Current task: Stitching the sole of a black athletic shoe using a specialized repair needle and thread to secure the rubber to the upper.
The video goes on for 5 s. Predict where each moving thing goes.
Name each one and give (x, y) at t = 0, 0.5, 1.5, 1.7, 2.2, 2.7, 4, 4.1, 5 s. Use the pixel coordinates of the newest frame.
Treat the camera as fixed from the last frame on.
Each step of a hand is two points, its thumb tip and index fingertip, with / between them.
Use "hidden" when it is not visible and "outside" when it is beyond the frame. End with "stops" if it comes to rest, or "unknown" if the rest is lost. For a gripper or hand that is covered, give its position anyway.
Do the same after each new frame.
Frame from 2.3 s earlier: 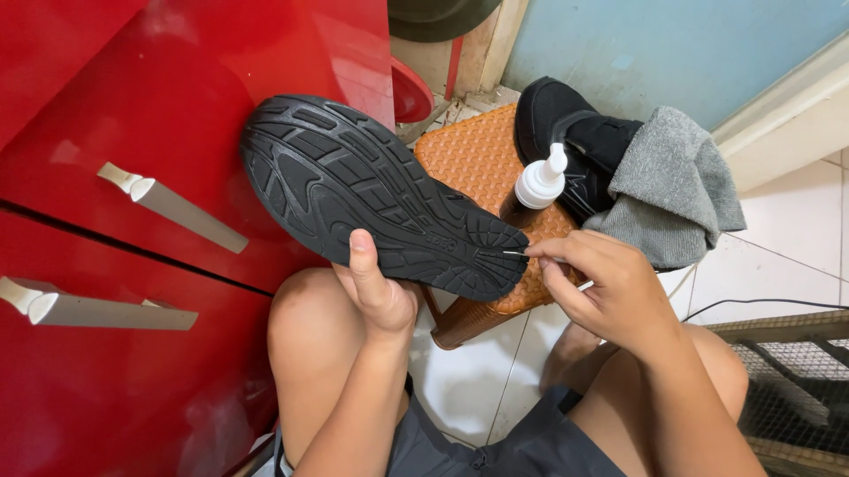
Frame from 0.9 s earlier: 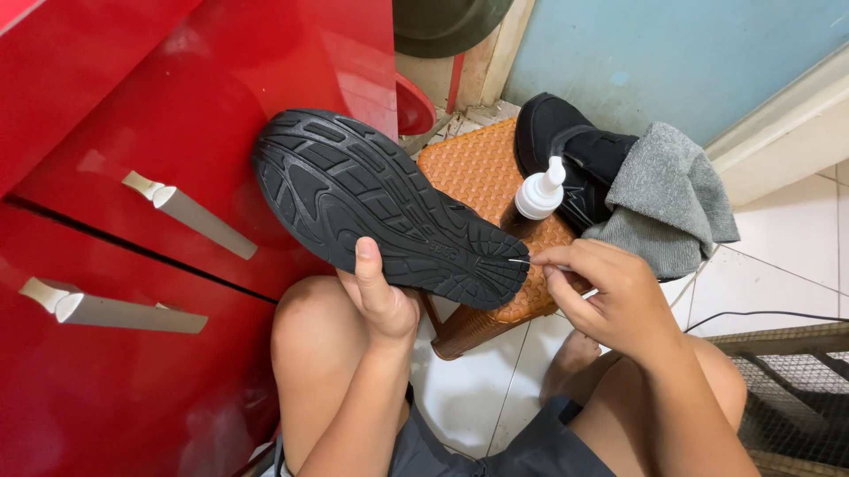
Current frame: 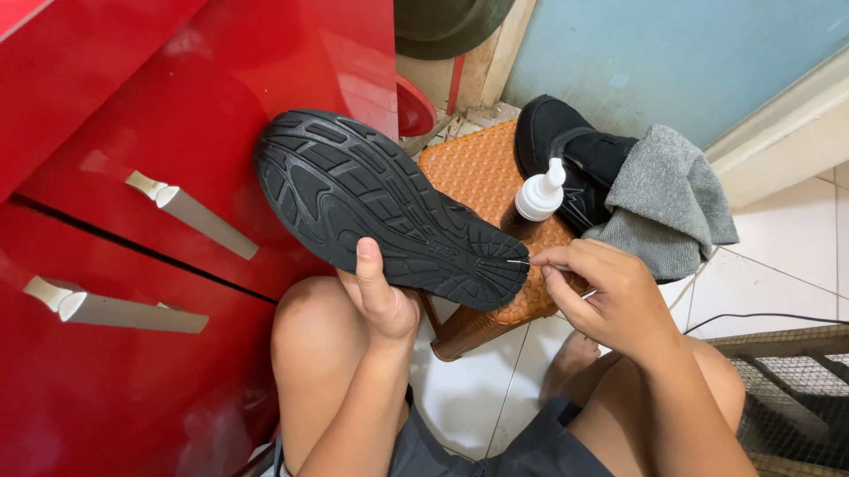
shoe repair needle: (528, 262) (527, 262) (527, 261) (523, 264) (522, 264) (520, 263) (513, 273) stops
right hand: (546, 265)/(533, 267) (546, 266)/(533, 267) (544, 265)/(530, 266) (541, 267)/(527, 269) (540, 266)/(527, 268) (539, 264)/(524, 267) (534, 273)/(519, 278) stops

